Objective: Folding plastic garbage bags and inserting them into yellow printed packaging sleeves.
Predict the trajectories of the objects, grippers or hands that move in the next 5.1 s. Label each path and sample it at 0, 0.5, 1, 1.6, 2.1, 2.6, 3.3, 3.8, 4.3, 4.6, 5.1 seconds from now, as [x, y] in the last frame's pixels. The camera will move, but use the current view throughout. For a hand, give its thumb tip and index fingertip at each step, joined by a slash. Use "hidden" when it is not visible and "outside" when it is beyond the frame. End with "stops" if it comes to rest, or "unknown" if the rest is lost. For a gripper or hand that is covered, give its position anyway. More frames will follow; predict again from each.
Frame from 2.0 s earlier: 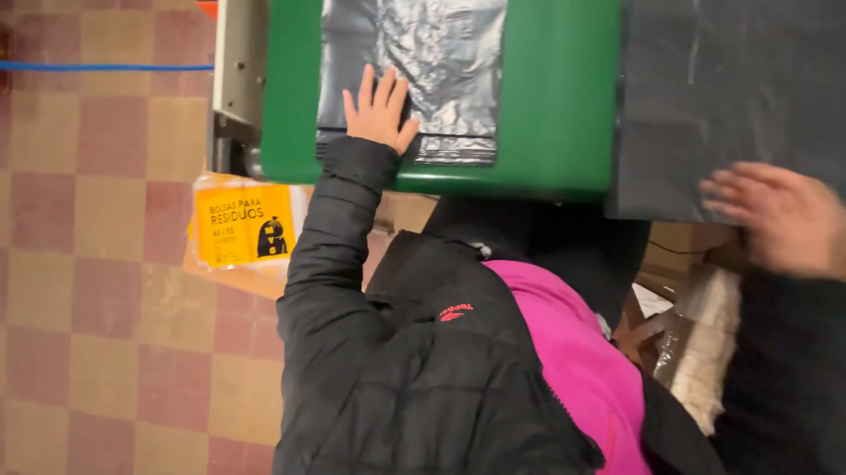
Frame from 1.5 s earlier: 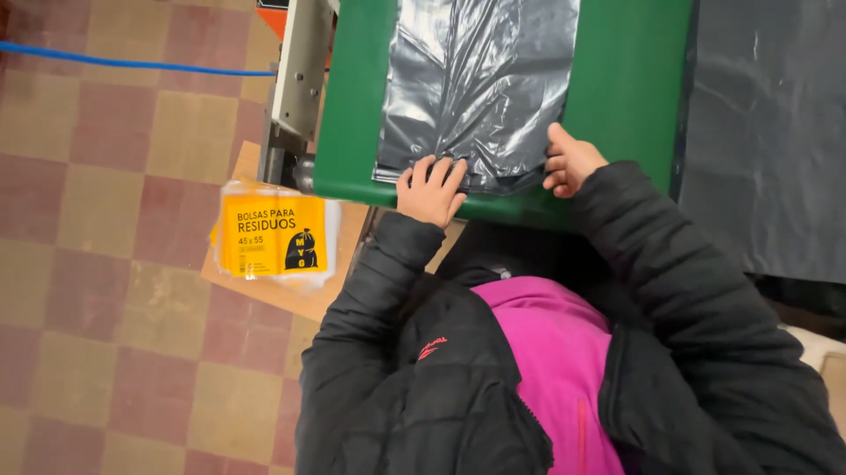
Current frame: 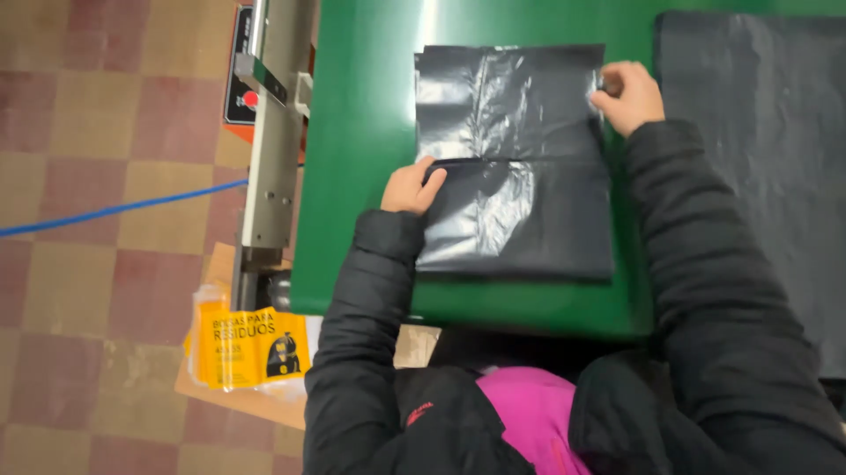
narrow stack of black garbage bags: [512, 161] [514, 163] [510, 219] [513, 233] [555, 242] [533, 252] [518, 234] stops
wide stack of black garbage bags: [767, 172] [767, 172] [767, 172] [767, 172] [767, 172] [767, 172] [678, 201] [647, 190] [650, 198] [643, 227] [655, 210]
left hand: [447, 174]/[437, 164] [442, 173]/[430, 174] [405, 167]/[400, 167] [458, 284]/[452, 229] [488, 204]/[489, 233] [525, 253]/[520, 225] [690, 283]/[668, 274] [642, 176]/[631, 170] [636, 182]/[612, 188] [615, 181]/[599, 179] [636, 281]/[651, 265]
right hand: [594, 98]/[607, 76] [578, 78]/[585, 63] [570, 268]/[565, 238] [552, 234]/[575, 196] [564, 287]/[556, 274] [626, 366]/[610, 351] [814, 349]/outside [786, 143]/outside [821, 142]/outside [810, 296]/[803, 277] [689, 313]/[704, 271]

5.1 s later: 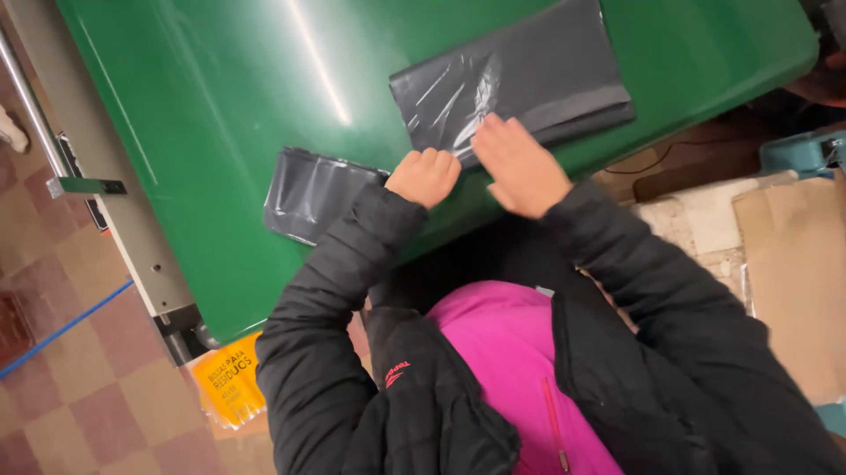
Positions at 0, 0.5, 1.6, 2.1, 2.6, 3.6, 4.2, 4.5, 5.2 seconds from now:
wide stack of black garbage bags: [513, 86] [559, 107] [566, 96] [577, 82] [586, 69] [584, 183] [511, 206] [506, 167] [535, 287]
yellow printed packaging sleeve: [233, 383] [233, 383] [233, 383] [250, 380] [220, 381] [454, 86] [474, 85] [434, 75] [508, 199]
left hand: [453, 181]/[450, 161] [493, 76]/[482, 110] [369, 312]/[365, 310] [301, 359]/[291, 365] [231, 385]/[234, 385] [504, 129]/[499, 122] [527, 121]/[525, 113] [436, 152]/[421, 147] [466, 273]/[455, 269]
right hand: [503, 183]/[482, 142] [600, 137]/[589, 126] [576, 80]/[575, 67] unknown

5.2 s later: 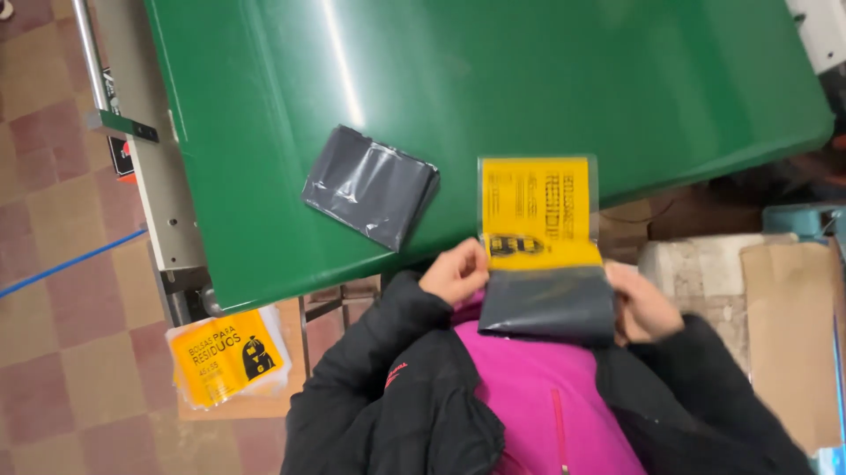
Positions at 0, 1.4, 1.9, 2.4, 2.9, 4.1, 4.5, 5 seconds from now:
narrow stack of black garbage bags: [371, 186] [394, 187] [430, 202] [472, 156] [413, 181] [433, 230] [442, 237] [436, 212]
yellow printed packaging sleeve: [538, 215] [531, 98] [543, 101] [554, 104] [565, 106] stops
yellow printed packaging sleeve: [227, 356] [227, 356] [227, 356] [238, 353] [194, 313] [380, 125] [401, 117] [376, 123]
left hand: [487, 276]/[478, 271] [368, 160]/[350, 144] [302, 310]/[296, 314] [288, 342]/[283, 344] [254, 294]/[257, 291] [441, 164]/[438, 152] [442, 176]/[439, 163] [377, 205]/[368, 204]
right hand: [612, 271]/[586, 274] [593, 112]/[600, 95] [461, 189]/[461, 170] [515, 134]/[507, 136] [442, 164]/[445, 154] [453, 215]/[457, 181] [455, 207]/[465, 182] [452, 147]/[456, 153]

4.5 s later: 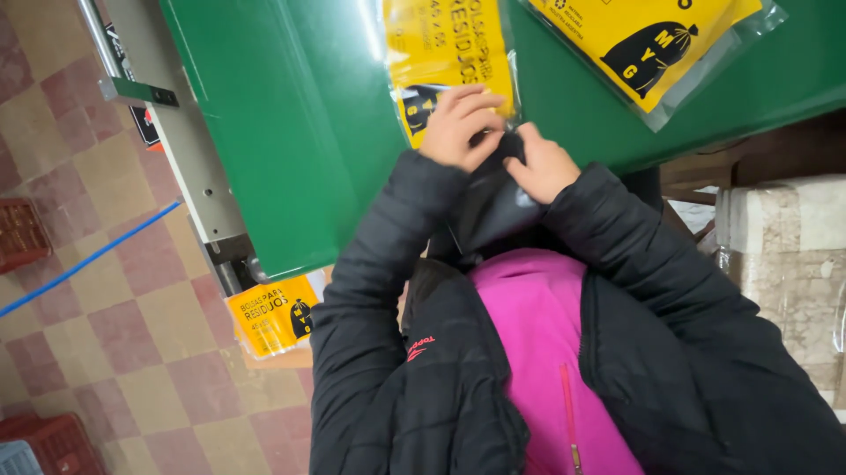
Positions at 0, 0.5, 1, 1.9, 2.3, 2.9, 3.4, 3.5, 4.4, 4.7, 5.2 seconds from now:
narrow stack of black garbage bags: [494, 198] [487, 169] [534, 278] hidden hidden hidden hidden hidden hidden hidden hidden
yellow printed packaging sleeve: [648, 33] [648, 33] [648, 33] hidden hidden outside [799, 158] [811, 204] outside outside [842, 388]
yellow printed packaging sleeve: [449, 63] [414, 68] [520, 206] [629, 2] [627, 1] [702, 33] outside outside outside outside outside
left hand: [496, 131]/[493, 116] [419, 162]/[410, 162] [475, 289]/[472, 285] [614, 73]/[603, 65] [672, 34]/outside [667, 46]/outside [838, 279]/outside outside outside outside outside
right hand: [508, 162]/[519, 131] [503, 89]/[507, 96] [590, 260]/[588, 269] outside [715, 12]/[723, 10] outside outside outside outside outside outside

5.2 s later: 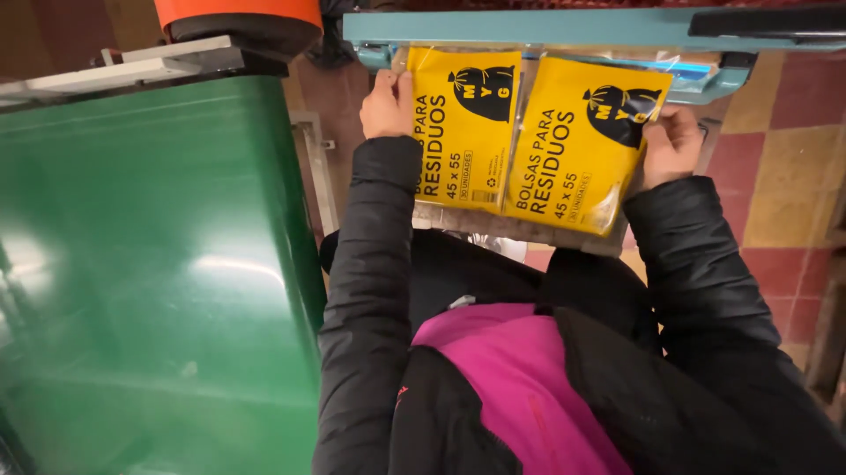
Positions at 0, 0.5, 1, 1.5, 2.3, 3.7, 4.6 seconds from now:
teal heat sealer arm: [595, 26] [595, 26] [595, 26] [595, 26] [532, 40] [556, 48] outside
left hand: [406, 72]/[396, 81] [449, 95]/[422, 68] [509, 128]/[478, 68] [507, 122]/[478, 61] [575, 165]/[582, 101] [444, 184]/[417, 154] [435, 116]/[408, 110]
right hand: [651, 122]/[656, 112] [565, 151]/[594, 96] [514, 138]/[538, 81] [526, 133]/[546, 76] [623, 37]/[617, 24] [633, 53]/[635, 38] [613, 125]/[626, 113]

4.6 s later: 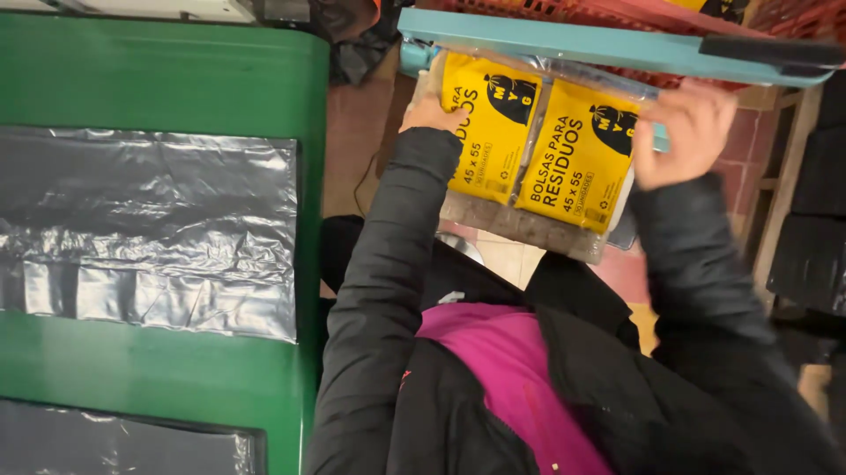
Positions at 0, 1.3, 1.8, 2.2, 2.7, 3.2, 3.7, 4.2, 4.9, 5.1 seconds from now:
yellow printed packaging sleeve: [579, 156] [494, 142] hidden hidden hidden hidden hidden hidden hidden hidden
yellow printed packaging sleeve: [486, 128] [483, 190] hidden hidden hidden hidden hidden hidden hidden hidden
wide stack of black garbage bags: [119, 227] [119, 227] [119, 227] [119, 227] [141, 238] [180, 271] [190, 227] [185, 248] [229, 253] [211, 256]
left hand: [464, 113]/[438, 105] [475, 196]/[451, 157] [308, 299]/[280, 286] [307, 333]/[259, 330] [271, 329]/[265, 330] [181, 407]/[185, 404] [147, 365]/[149, 359] [147, 350]/[155, 354] [140, 370]/[135, 378] [182, 311]/[132, 317]
right hand: [636, 121]/[649, 110] [504, 188]/[495, 102] unknown

